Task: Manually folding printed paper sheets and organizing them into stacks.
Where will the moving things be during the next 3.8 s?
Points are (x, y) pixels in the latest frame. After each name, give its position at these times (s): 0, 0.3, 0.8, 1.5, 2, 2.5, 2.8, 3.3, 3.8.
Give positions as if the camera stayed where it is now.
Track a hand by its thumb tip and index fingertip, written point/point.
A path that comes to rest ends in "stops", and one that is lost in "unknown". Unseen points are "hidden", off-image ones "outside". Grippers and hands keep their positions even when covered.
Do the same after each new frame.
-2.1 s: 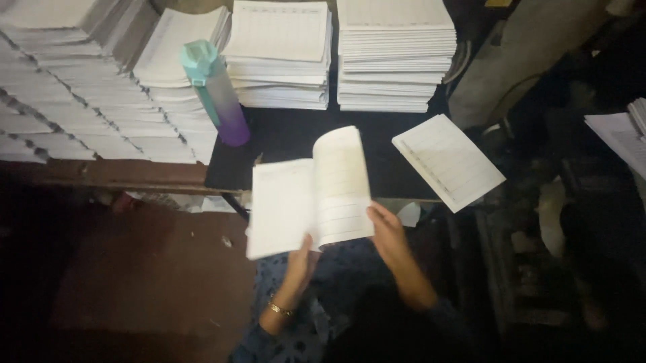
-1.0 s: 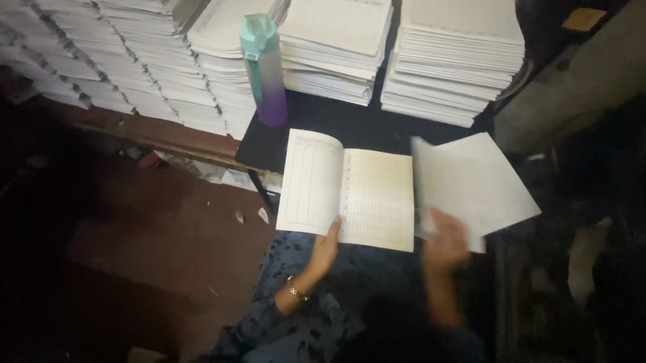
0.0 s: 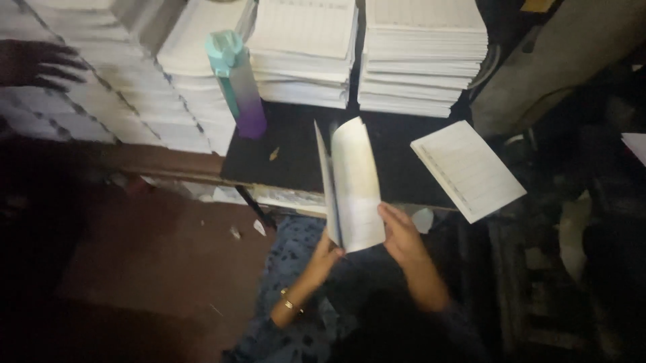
bundle of printed paper sheets: (349, 188) (335, 195) (331, 195) (335, 197) (335, 195) (335, 196) (338, 193) (335, 201) (339, 196)
loose printed paper sheet: (468, 170) (468, 170) (468, 170) (469, 169) (370, 202) (370, 201) (373, 199) hidden hidden
left hand: (340, 241)/(333, 223) (336, 234)/(321, 229) (327, 223)/(320, 215) (331, 221)/(320, 220) (328, 221)/(323, 218) (336, 232)/(323, 222) (336, 231)/(326, 219) (332, 234)/(324, 221) (335, 233)/(331, 230)
right hand: (385, 207)/(376, 201) (400, 212)/(400, 205) (462, 209)/(469, 194) (476, 197)/(479, 194) (342, 240)/(336, 235) (435, 202)/(447, 191) (442, 201)/(461, 184) (399, 218)/(392, 220) (398, 206)/(380, 201)

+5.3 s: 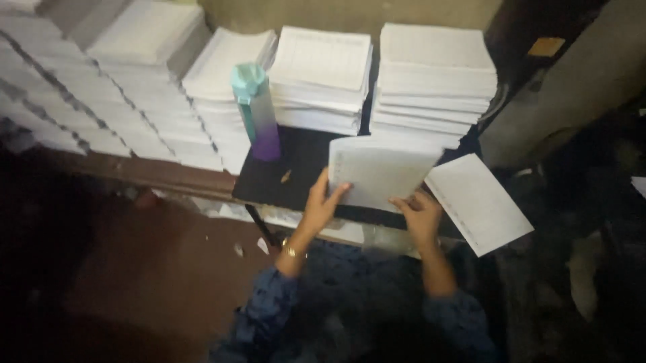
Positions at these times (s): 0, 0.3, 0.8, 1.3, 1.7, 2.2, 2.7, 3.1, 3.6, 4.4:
bundle of printed paper sheets: (382, 173) (374, 179) (375, 180) (372, 173) (367, 179) (368, 190) (372, 195) stops
left hand: (349, 187)/(341, 168) (342, 187)/(338, 172) (342, 192)/(337, 177) (341, 192)/(334, 173) (343, 198)/(331, 176) (346, 208)/(334, 187) (374, 246)/(375, 217) (371, 225)/(365, 198) (226, 219)/(207, 220) (305, 283)/(307, 281)
right hand: (391, 203)/(402, 196) (389, 199)/(397, 191) (389, 200)/(394, 199) (384, 200)/(393, 196) (387, 208)/(395, 192) (390, 210)/(393, 195) (395, 216)/(397, 199) stops

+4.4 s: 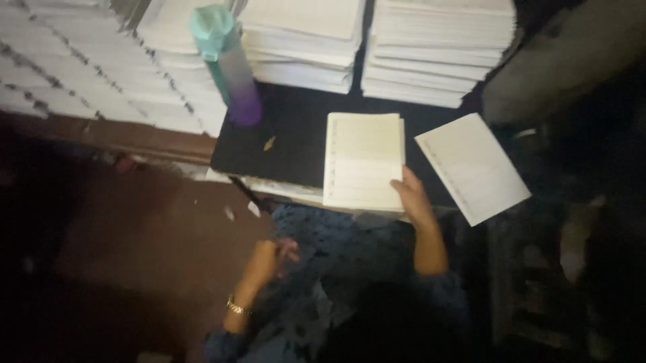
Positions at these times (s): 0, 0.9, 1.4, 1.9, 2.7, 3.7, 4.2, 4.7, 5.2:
bundle of printed paper sheets: (364, 161) (366, 163) (365, 161) (363, 158) (365, 164) (396, 161) (388, 153) (364, 164) (364, 168)
left hand: (293, 251)/(295, 248) (362, 200)/(373, 172) (364, 197)/(373, 171) (355, 188)/(364, 165) (364, 210)/(366, 185) (299, 185)/(281, 180) (339, 199)/(334, 172) (351, 215)/(353, 187) (344, 196)/(343, 192)
right hand: (388, 182)/(395, 165) (413, 176)/(422, 158) (438, 163)/(457, 152) (401, 166)/(385, 156) (387, 182)/(395, 164) (421, 188)/(437, 158) (411, 182)/(427, 150) (382, 185)/(397, 159) (405, 165)/(402, 165)

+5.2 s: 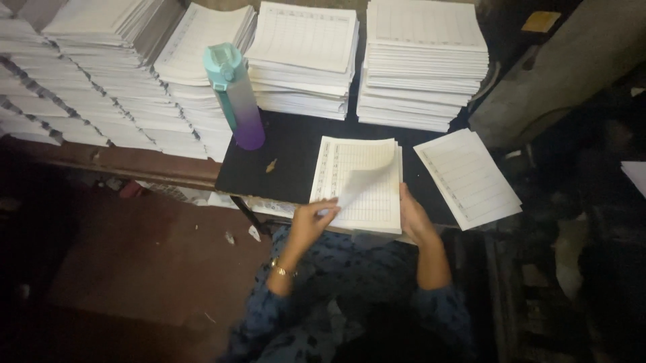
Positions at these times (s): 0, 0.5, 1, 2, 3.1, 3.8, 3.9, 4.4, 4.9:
bundle of printed paper sheets: (361, 185) (361, 184) (398, 175) (361, 180) (372, 172) (358, 179) (359, 177) (429, 166) (361, 179)
left hand: (343, 211)/(342, 207) (341, 208)/(333, 208) (318, 204)/(319, 172) (348, 217)/(349, 206) (351, 224)/(328, 175) (339, 213)/(336, 187) (340, 212)/(338, 182) (326, 201)/(337, 175) (357, 226)/(351, 193)
right hand: (400, 181)/(397, 182) (404, 179)/(394, 182) (425, 196)/(438, 167) (399, 186)/(397, 181) (392, 191)/(401, 177) (387, 188)/(391, 181) (378, 194)/(387, 177) (449, 196)/(460, 173) (380, 192)/(390, 175)

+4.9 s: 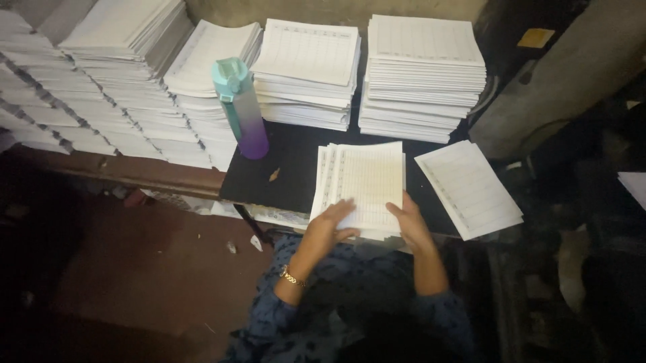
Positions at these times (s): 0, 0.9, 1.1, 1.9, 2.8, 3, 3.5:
bundle of printed paper sheets: (365, 189) (373, 180) (415, 177) (368, 187) (369, 189) (369, 190) (411, 185)
left hand: (361, 235)/(356, 202) (325, 207)/(328, 198) (323, 206)/(325, 188) (361, 230)/(358, 201) (353, 209)/(350, 211) (353, 214)/(344, 209) (329, 212)/(334, 203)
right hand: (384, 203)/(394, 186) (391, 202)/(404, 182) (434, 204)/(450, 183) (387, 199)/(399, 182) (387, 204)/(402, 184) (387, 205)/(402, 184) (430, 207)/(441, 185)

